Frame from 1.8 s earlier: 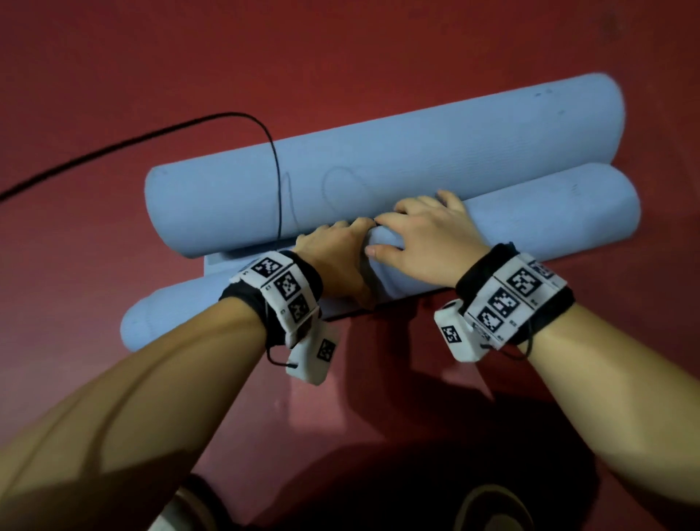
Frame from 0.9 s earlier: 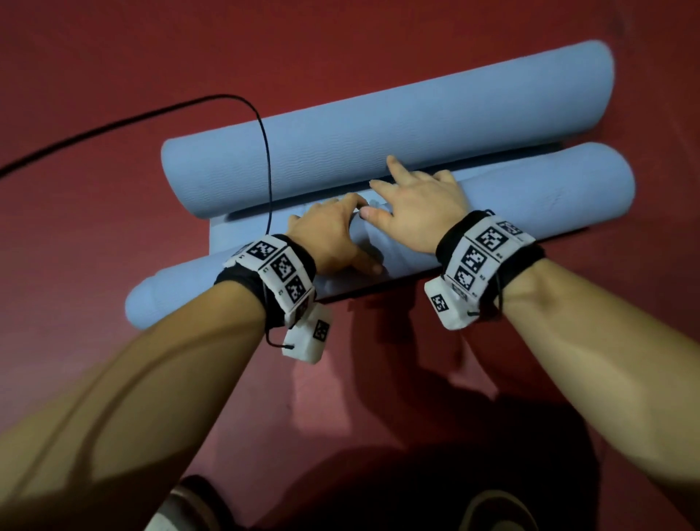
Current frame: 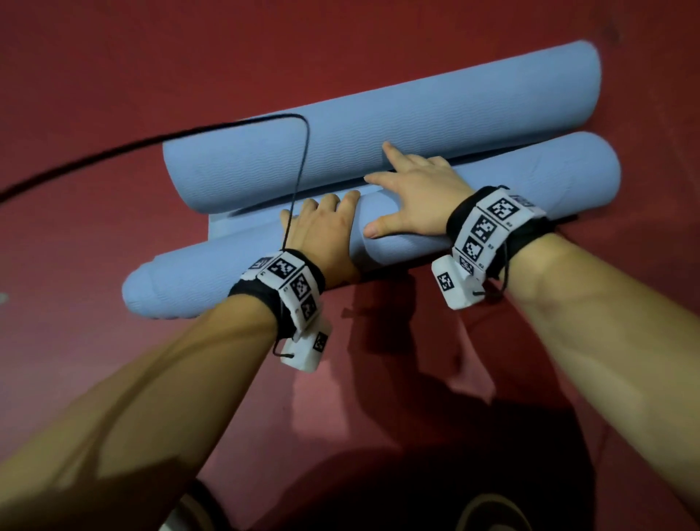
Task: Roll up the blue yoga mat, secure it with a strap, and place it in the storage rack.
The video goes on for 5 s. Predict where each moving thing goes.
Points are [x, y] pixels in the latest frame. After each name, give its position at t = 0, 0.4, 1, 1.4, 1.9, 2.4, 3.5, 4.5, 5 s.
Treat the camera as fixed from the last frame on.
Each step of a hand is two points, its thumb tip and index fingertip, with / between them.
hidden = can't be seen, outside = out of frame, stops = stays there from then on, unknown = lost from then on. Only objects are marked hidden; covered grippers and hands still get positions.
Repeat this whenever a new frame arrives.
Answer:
blue yoga mat: [374, 192] [384, 222] [377, 217] [379, 211] [378, 207] [374, 194] [379, 224] [376, 205] [375, 204]
left hand: [363, 280]/[352, 195] [354, 308]/[356, 237] [373, 304]/[357, 220] [370, 286]/[351, 220] [373, 273]/[352, 207] [363, 270]/[348, 196] [360, 285]/[358, 213] [366, 258]/[342, 197] [374, 262]/[352, 199]
right hand: [363, 231]/[368, 175] [366, 250]/[379, 215] [358, 223]/[364, 198] [358, 210]/[389, 199] [359, 197]/[364, 179] [374, 197]/[383, 178] [367, 205]/[376, 196] [382, 184]/[382, 162] [374, 174]/[374, 164]

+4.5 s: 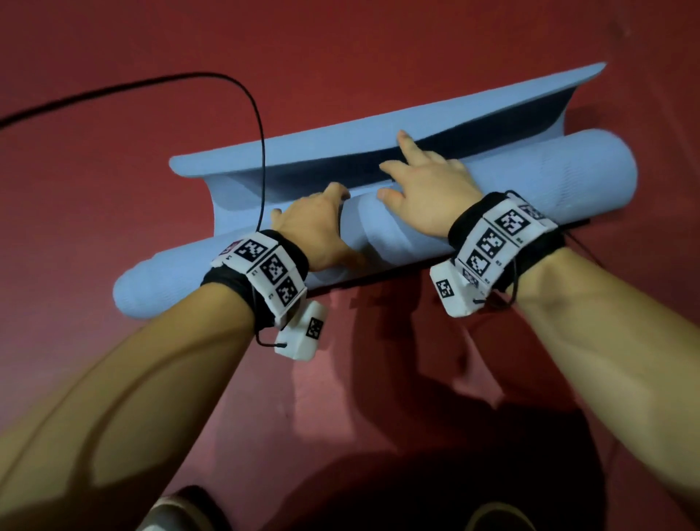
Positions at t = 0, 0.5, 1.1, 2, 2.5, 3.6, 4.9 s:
blue yoga mat: [377, 208] [376, 207] [385, 241] [379, 223] [375, 212] [370, 201] [359, 207]
left hand: [368, 262]/[343, 200] [376, 266]/[353, 202] [377, 308]/[369, 245] [377, 270]/[358, 204] [361, 233]/[348, 185] [375, 232]/[343, 172] [353, 255]/[342, 172]
right hand: [383, 187]/[383, 164] [375, 177]/[375, 167] [367, 275]/[366, 206] [361, 222]/[371, 190] [357, 200]/[374, 174] [376, 185]/[388, 150] [376, 221]/[386, 164]

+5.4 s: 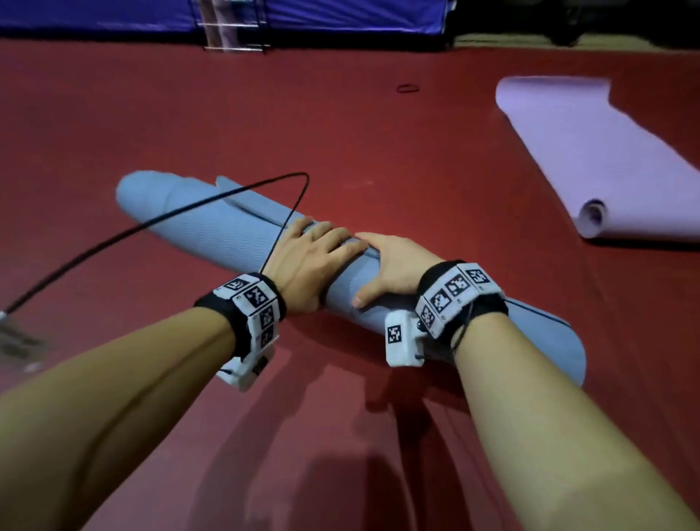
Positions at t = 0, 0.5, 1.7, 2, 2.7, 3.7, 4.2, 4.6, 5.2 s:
blue yoga mat: [348, 279] [372, 276] [416, 196] [418, 171] [424, 166] [410, 186] [416, 195] stops
left hand: [328, 298]/[356, 244] [347, 306]/[362, 233] [423, 245]/[381, 183] [430, 151]/[390, 106] outside outside outside outside outside
right hand: [352, 306]/[348, 248] [373, 301]/[385, 243] [401, 256]/[442, 192] [394, 261]/[441, 192] [399, 215]/[448, 166] [388, 215]/[437, 158] [394, 208]/[448, 151] [410, 195]/[441, 146] [460, 175]/[452, 158]

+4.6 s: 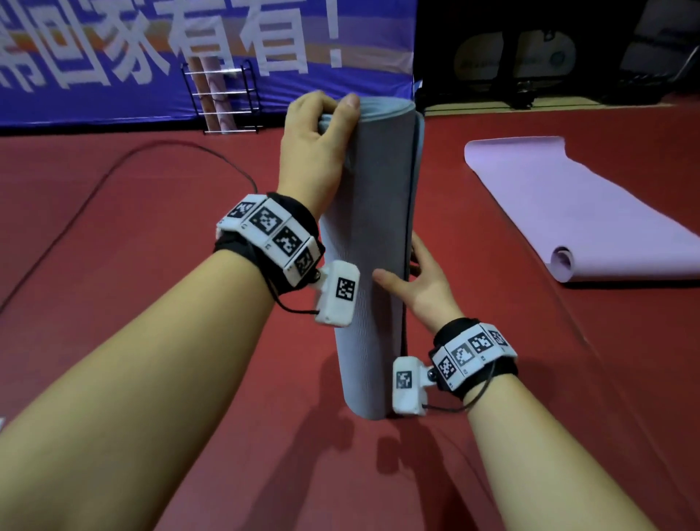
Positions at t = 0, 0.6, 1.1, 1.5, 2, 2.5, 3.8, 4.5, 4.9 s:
blue yoga mat: [370, 274] [369, 276] [351, 277] [340, 268] [319, 241] outside outside outside outside
left hand: [352, 97]/[342, 128] [345, 97]/[335, 128] [385, 210]/[279, 169] [375, 215]/[274, 165] [340, 196]/[264, 154] outside outside outside outside
right hand: [368, 274]/[394, 228] [412, 252]/[405, 237] [359, 271]/[400, 215] [345, 280]/[370, 229] [331, 254]/[363, 209] outside outside outside outside

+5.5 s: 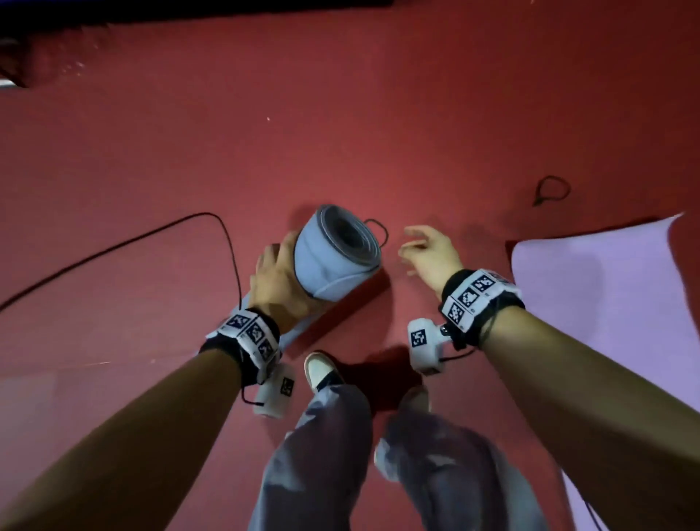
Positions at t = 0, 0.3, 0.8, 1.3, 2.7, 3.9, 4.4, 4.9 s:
blue yoga mat: [312, 279] [331, 270] [338, 253] [335, 267] [342, 273] [329, 261] [337, 261] [314, 276]
black elastic loop strap: [376, 232] [376, 232] [376, 232] [373, 225] [352, 232] [348, 216] [357, 218] [345, 211]
left hand: [338, 304]/[300, 234] [350, 283]/[328, 242] [354, 257]/[333, 224] [361, 260]/[341, 233] [364, 264]/[341, 221] [357, 235]/[335, 201] [360, 242]/[338, 214] [334, 288]/[312, 249]
right hand: [403, 253]/[402, 233] [401, 253]/[399, 242] [396, 234]/[395, 227] [383, 230]/[384, 224] [354, 233]/[352, 231] [356, 261]/[355, 258] [370, 243]/[362, 235] [353, 211]/[354, 207]

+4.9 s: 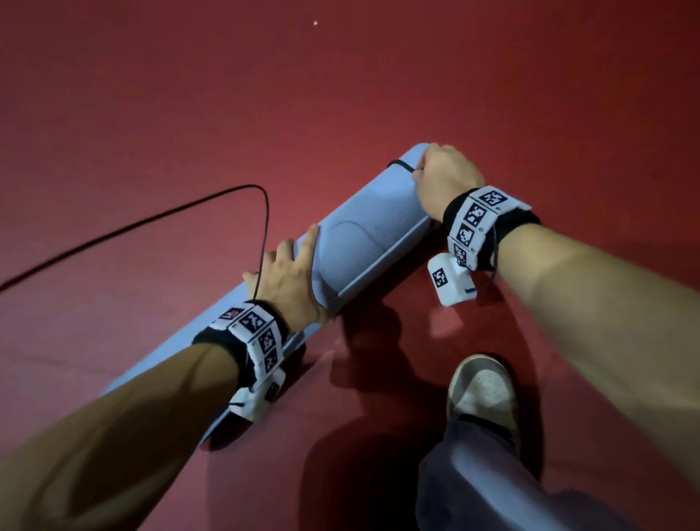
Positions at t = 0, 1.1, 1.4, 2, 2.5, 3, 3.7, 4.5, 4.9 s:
blue yoga mat: [301, 285] [356, 251] [350, 245] [357, 236] [395, 273] [408, 266] [380, 250] hidden hidden
black elastic loop strap: [402, 165] [396, 211] [389, 201] [392, 210] hidden hidden [372, 238] hidden hidden
left hand: [336, 323]/[312, 229] [385, 246]/[348, 199] [364, 282]/[334, 200] [371, 275]/[354, 197] [379, 319]/[356, 258] [381, 303]/[361, 264] [378, 280]/[353, 251] unknown
right hand: [420, 169]/[425, 164] [421, 238]/[430, 223] [417, 220]/[419, 218] [399, 251]/[397, 258] [436, 202]/[442, 203] [358, 244]/[363, 252] [397, 264]/[405, 262] unknown

